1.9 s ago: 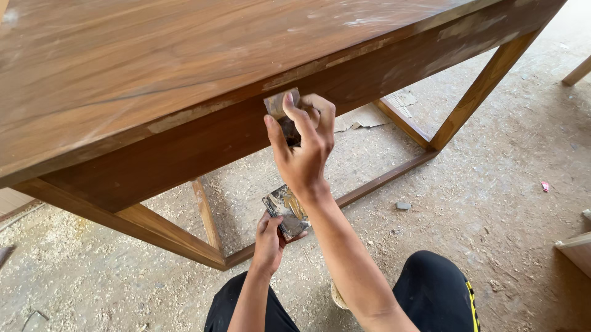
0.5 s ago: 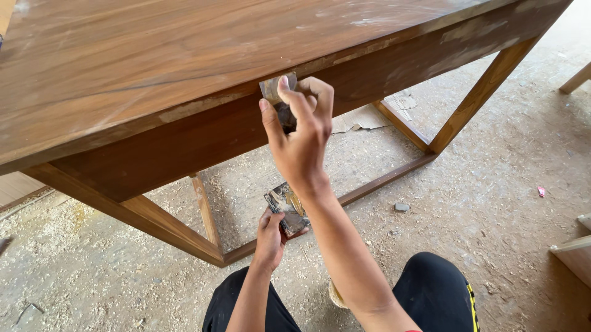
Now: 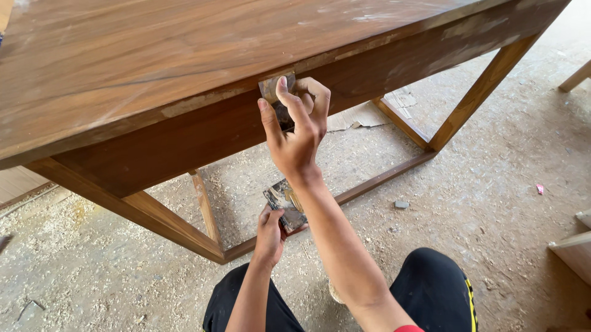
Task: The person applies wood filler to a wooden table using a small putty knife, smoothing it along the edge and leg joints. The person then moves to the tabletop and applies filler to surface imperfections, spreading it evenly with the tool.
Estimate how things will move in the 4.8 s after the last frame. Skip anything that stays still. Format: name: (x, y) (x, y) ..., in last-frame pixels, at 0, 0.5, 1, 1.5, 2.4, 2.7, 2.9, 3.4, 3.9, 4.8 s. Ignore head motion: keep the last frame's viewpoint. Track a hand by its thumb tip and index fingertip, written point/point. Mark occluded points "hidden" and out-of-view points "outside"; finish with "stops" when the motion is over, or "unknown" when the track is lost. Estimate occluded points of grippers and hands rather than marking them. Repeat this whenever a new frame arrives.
small metal putty knife: (280, 96) (283, 102) (290, 102) (288, 95) (294, 102) (290, 97) (288, 99) (287, 95) (274, 104) (268, 109)
right hand: (263, 101)/(278, 83) (265, 102)/(278, 86) (274, 105)/(288, 88) (271, 99)/(285, 83) (278, 104)/(291, 89) (272, 95)/(285, 82) (271, 104)/(285, 89) (269, 97)/(283, 80) (257, 105)/(270, 89) (250, 110)/(261, 97)

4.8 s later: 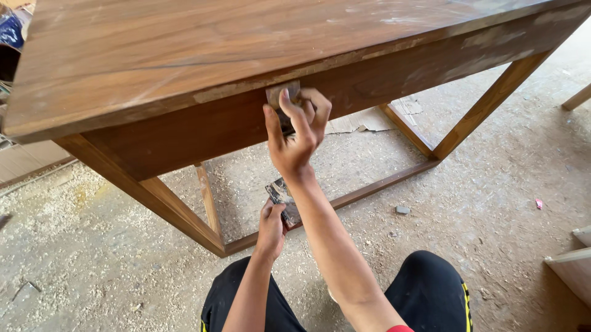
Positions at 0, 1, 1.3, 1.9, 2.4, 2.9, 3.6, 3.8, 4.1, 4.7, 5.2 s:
small metal putty knife: (284, 105) (282, 105) (280, 113) (288, 104) (299, 107) (290, 101) (283, 104) (281, 101) (279, 110) (289, 100) (297, 91)
wide scraper smeared with wood filler: (285, 201) (285, 203) (285, 203) (289, 201) (295, 199) (295, 199) (290, 201) (290, 201) (289, 203) (295, 198) (299, 195)
right hand: (267, 105)/(280, 92) (266, 109)/(278, 96) (262, 111)/(273, 101) (270, 100)/(280, 91) (282, 106)/(294, 98) (275, 102)/(285, 93) (264, 102)/(275, 92) (262, 100)/(276, 91) (260, 111)/(274, 101) (270, 102)/(283, 93) (278, 95)/(291, 84)

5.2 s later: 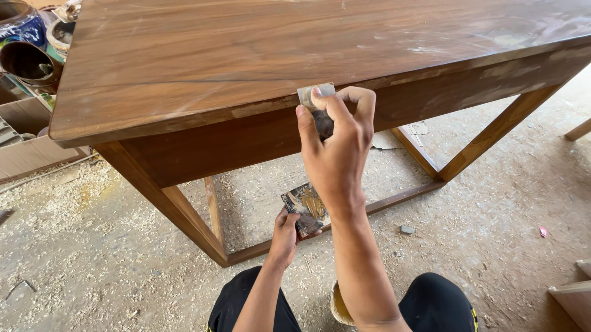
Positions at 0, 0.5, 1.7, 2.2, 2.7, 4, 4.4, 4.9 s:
small metal putty knife: (319, 109) (386, 62) (353, 203) (358, 214) (396, 150) (254, 151) (193, 167) (343, 128)
wide scraper smeared with wood filler: (306, 208) (308, 205) (320, 218) (314, 225) (309, 223) (299, 232) (310, 214) (306, 216)
left hand: (296, 213)/(303, 203) (295, 212)/(304, 201) (305, 221)/(314, 216) (297, 226)/(307, 222) (293, 225)/(296, 212) (292, 224)/(299, 212) (294, 218)/(294, 211) (290, 219)/(294, 206)
right hand: (300, 111)/(314, 102) (395, 46)/(390, 14) (358, 203)/(350, 190) (361, 210)/(351, 208) (373, 158)/(430, 125) (230, 172)/(263, 109) (170, 195)/(192, 134) (308, 143)/(380, 95)

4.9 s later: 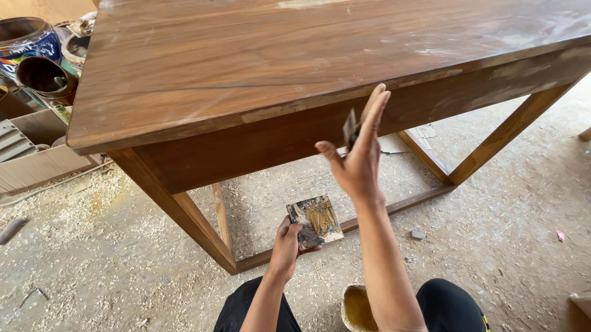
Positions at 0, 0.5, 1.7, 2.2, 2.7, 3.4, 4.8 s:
small metal putty knife: (351, 132) (298, 139) (360, 116) (354, 115) (378, 113) (321, 130) (359, 104)
left hand: (298, 225)/(302, 212) (298, 224)/(305, 214) (293, 231)/(301, 221) (292, 229)/(299, 220) (292, 230)/(298, 220) (293, 233)/(300, 223) (295, 229)/(302, 218)
right hand: (316, 148)/(387, 98) (266, 162)/(328, 99) (335, 125)/(408, 77) (334, 129)/(406, 83) (330, 128)/(408, 90) (297, 144)/(364, 101) (335, 107)/(362, 91)

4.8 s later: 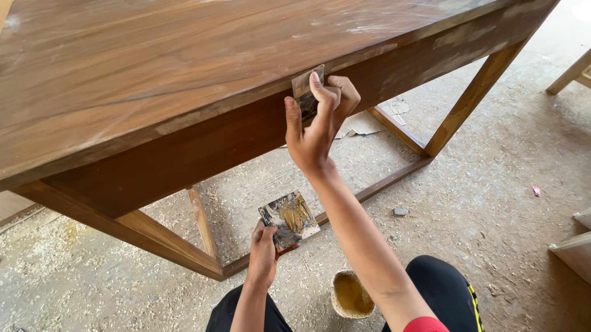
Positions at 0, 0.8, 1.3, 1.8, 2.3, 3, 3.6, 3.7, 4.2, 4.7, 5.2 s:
small metal putty knife: (308, 92) (313, 114) (308, 104) (311, 102) (313, 103) (313, 97) (309, 104) (303, 102) (301, 109) (312, 112) (322, 101)
right hand: (285, 99)/(309, 78) (300, 118)/(317, 97) (293, 107)/(306, 93) (297, 105)/(308, 92) (297, 106)/(307, 97) (301, 106)/(311, 93) (295, 108)/(305, 94) (291, 107)/(301, 94) (290, 113)/(299, 102) (302, 113)/(310, 105) (307, 105)/(316, 93)

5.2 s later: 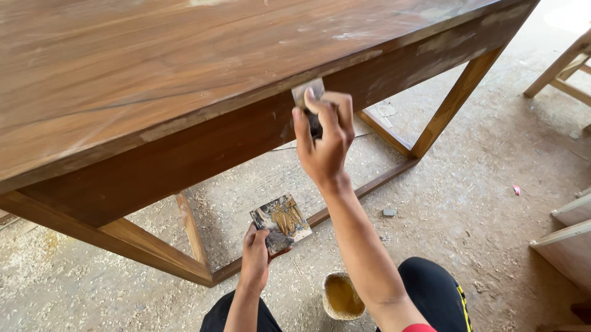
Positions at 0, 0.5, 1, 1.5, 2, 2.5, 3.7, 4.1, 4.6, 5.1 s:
small metal putty knife: (310, 105) (305, 102) (309, 105) (306, 99) (306, 105) (310, 103) (300, 97) (296, 99) (321, 88) (314, 97)
right hand: (296, 109)/(304, 97) (290, 103)/(299, 93) (296, 108)/(304, 98) (292, 103)/(300, 94) (293, 106)/(301, 96) (296, 110)/(305, 102) (285, 99)/(294, 88) (282, 107)/(292, 96) (309, 92)/(319, 85) (301, 100)/(311, 91)

